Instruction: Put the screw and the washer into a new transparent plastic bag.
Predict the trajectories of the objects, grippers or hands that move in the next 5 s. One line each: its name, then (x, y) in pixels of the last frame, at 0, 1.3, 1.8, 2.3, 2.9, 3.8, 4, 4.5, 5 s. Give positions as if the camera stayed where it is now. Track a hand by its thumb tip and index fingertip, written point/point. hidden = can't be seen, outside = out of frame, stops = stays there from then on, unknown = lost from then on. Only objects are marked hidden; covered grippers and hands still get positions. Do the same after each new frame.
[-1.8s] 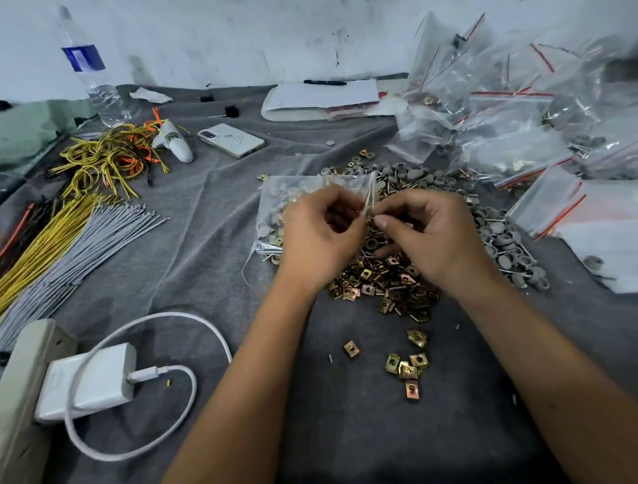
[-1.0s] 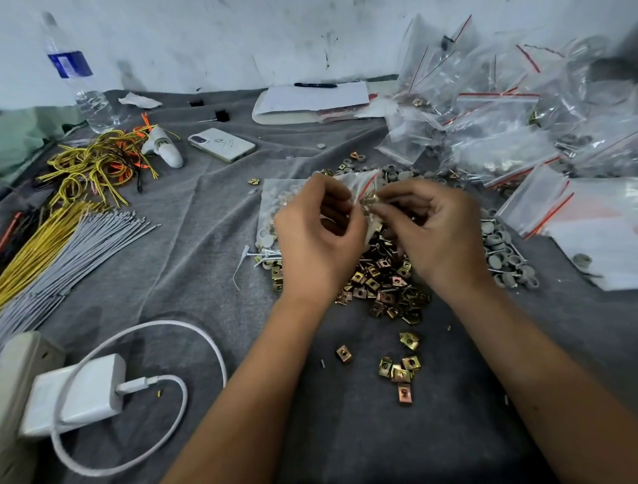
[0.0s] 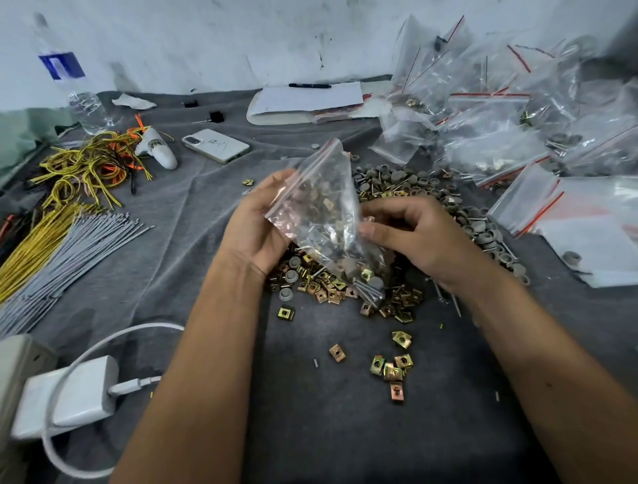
clear zip bag filled with hardware: (327, 215) (391, 226) (392, 237) (389, 243) (388, 237) (393, 234) (391, 237) (391, 243) (386, 251)
left hand: (300, 196)/(303, 176) (354, 198)/(348, 186) (382, 202)/(371, 207) (383, 209)/(374, 212) (370, 208)/(366, 207) (350, 196)/(343, 205) (348, 200)/(345, 204) (361, 199)/(357, 197) (381, 206)/(373, 211)
right hand: (359, 228)/(353, 207) (421, 170)/(420, 168) (393, 193)/(392, 184) (387, 199)/(386, 196) (398, 187)/(399, 188) (437, 167)/(432, 171) (434, 171)/(428, 176) (410, 181)/(410, 186) (395, 193)/(391, 199)

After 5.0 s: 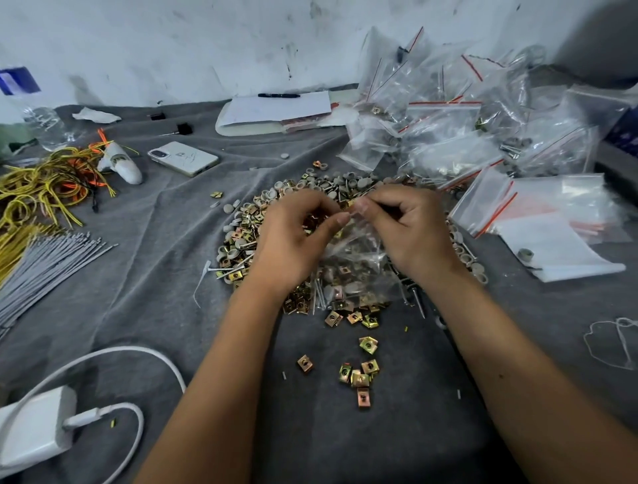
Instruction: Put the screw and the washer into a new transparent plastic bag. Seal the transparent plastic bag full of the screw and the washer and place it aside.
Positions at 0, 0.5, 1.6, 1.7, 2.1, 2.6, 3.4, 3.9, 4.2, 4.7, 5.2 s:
clear zip bag filled with hardware: (354, 257) (352, 263) (329, 210) (344, 200) (479, 93) (462, 151) stops
clear zip bag with red seal: hidden hidden hidden hidden hidden hidden (539, 181) (428, 188) (314, 197) (237, 175) (277, 204)
empty clear zip bag with red seal: hidden hidden hidden hidden hidden hidden (573, 182) (480, 190) (436, 200) (428, 182) (435, 200)
stack of empty zip bags: (533, 205) (533, 205) (533, 205) (533, 205) (533, 205) (568, 218) (537, 217) stops
left hand: (343, 215)/(337, 220) (350, 224)/(343, 226) (303, 121)/(299, 164) (329, 77)/(309, 125) (501, 113)/(474, 112) (526, 226)/(512, 204) (516, 167)/(510, 188) (381, 182)/(396, 188) (264, 183)/(272, 184) (273, 186)/(272, 186) (333, 224)/(319, 212)
right hand: (356, 201)/(353, 208) (348, 213)/(350, 216) (350, 209)/(352, 216) (371, 184)/(362, 182) (513, 97)/(529, 101) (594, 216)/(606, 212) (585, 139)/(573, 153) (510, 192)/(516, 170) (461, 199)/(456, 179) (456, 174)/(479, 174) (336, 200)/(338, 224)

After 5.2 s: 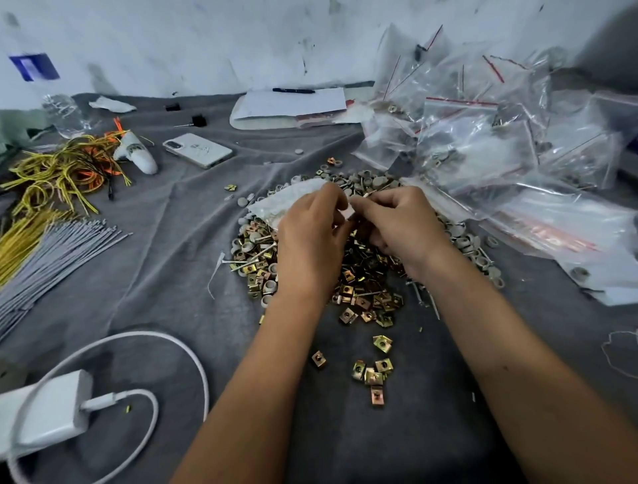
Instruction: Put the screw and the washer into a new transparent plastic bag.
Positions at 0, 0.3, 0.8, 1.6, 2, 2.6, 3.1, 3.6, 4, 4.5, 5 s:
clear zip bag with red seal: (294, 200) (319, 192) (335, 189) (330, 195) (340, 203) (336, 166) (312, 171) (303, 193) (319, 208) (338, 207) (358, 216)
brass square washer: hidden hidden hidden hidden hidden hidden hidden (367, 300) (358, 215) (352, 221) hidden
left hand: (349, 221)/(337, 209) (357, 223)/(344, 209) (356, 216)/(345, 210) (351, 213)/(354, 226) (356, 219)/(359, 224) (320, 205)/(316, 214) (287, 199)/(284, 199) (325, 221)/(323, 223) (336, 213)/(328, 208) (336, 205)/(333, 215) (353, 215)/(350, 222)
right hand: (353, 198)/(355, 222) (363, 203)/(356, 208) (362, 208)/(356, 224) (365, 198)/(367, 219) (358, 194)/(365, 223) (387, 214)/(400, 221) (352, 230)/(368, 220) (364, 297)/(368, 296) (361, 215)/(356, 209) (356, 224)/(353, 216) (417, 272)/(453, 286)

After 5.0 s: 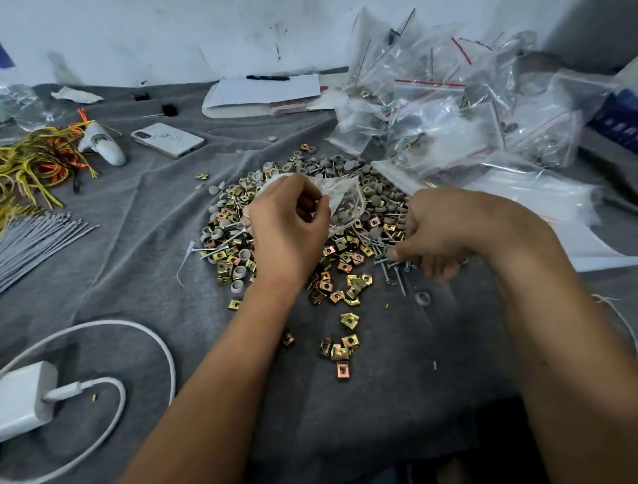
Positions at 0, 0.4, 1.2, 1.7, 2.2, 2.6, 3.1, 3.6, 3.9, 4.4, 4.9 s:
clear zip bag with red seal: (324, 198) (326, 196) (315, 192) (315, 193) (312, 192) (315, 192) (310, 190) (316, 192) (318, 193) (320, 193) (308, 187)
silver screw: (385, 260) (367, 265) (354, 195) hidden hidden hidden hidden hidden hidden hidden hidden
round grey cap washer: hidden hidden hidden hidden hidden (376, 264) (352, 214) (333, 198) hidden hidden hidden
left hand: (320, 197)/(316, 205) (319, 197)/(314, 206) (317, 197)/(311, 206) (315, 197)/(309, 207) (316, 196)/(310, 206) (313, 193)/(310, 203) (326, 202)/(320, 207) (311, 190)/(309, 203) (315, 193)/(311, 204) (321, 195)/(315, 206) (296, 182)/(296, 191)
right hand: (384, 251)/(419, 263) (372, 260)/(381, 263) (347, 212)/(353, 191) (361, 233)/(369, 235) (343, 199)/(345, 189) (373, 262)/(389, 265) (350, 211)/(350, 216) (334, 200)/(335, 187) (378, 247)/(385, 242) (366, 210)/(366, 213) (351, 176)/(353, 170)

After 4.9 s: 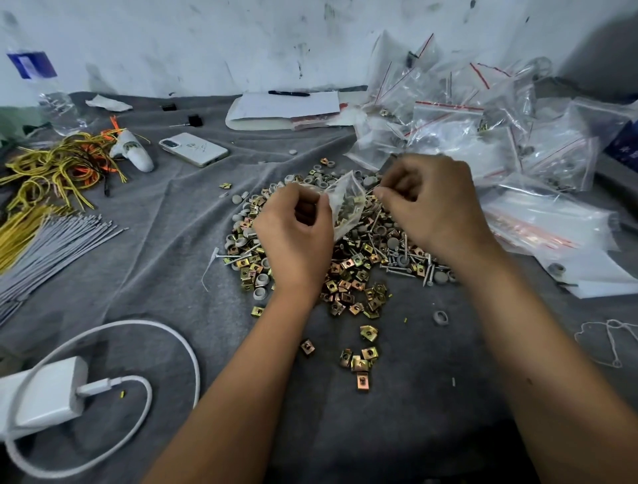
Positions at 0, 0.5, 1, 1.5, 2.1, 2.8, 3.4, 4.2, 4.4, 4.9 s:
clear zip bag with red seal: (333, 202) (329, 200) (327, 200) (329, 201) (327, 199) (326, 199) (325, 198) (319, 196) (323, 198) (327, 198)
left hand: (322, 196)/(321, 205) (318, 196)/(317, 204) (346, 210)/(346, 199) (350, 219)/(356, 208) (360, 230)/(359, 219) (354, 233)/(361, 218) (358, 238)/(359, 225) (322, 207)/(324, 196) (323, 208)/(327, 196) (327, 214)/(332, 206)
right hand: (375, 192)/(378, 187) (356, 242)/(355, 238) (360, 206)/(369, 201) (368, 225)/(364, 213) (368, 218)/(365, 229) (363, 227)/(354, 224) (363, 240)/(368, 240) (375, 265)/(374, 251) (371, 271)/(371, 260) (385, 262)/(380, 250)

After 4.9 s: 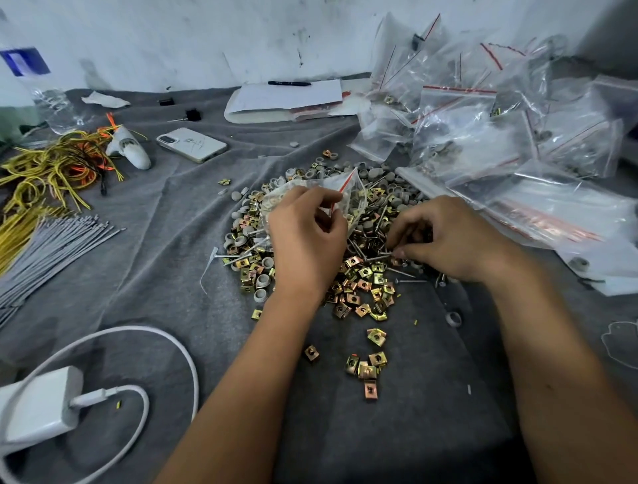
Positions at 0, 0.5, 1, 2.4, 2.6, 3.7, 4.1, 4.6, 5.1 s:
clear zip bag with red seal: (329, 193) (330, 194) (333, 193) (331, 194) (331, 196) (341, 198) (343, 202) (340, 199) (340, 197)
silver screw: (383, 254) (394, 246) hidden hidden hidden hidden hidden hidden hidden
left hand: (330, 209)/(335, 201) (333, 213)/(338, 202) (331, 201)/(329, 183) (324, 200)/(324, 192) (326, 201)/(326, 193) (338, 205)/(340, 200) (350, 210)/(350, 206) (332, 204)/(334, 197) (332, 204)/(334, 197)
right hand: (392, 259)/(387, 247) (391, 252)/(386, 245) (377, 268)/(378, 258) (369, 265)/(372, 254) (371, 278)/(375, 269) (387, 251)/(389, 236) (387, 202)/(388, 201) (377, 217)/(382, 214) (378, 236)/(380, 228)

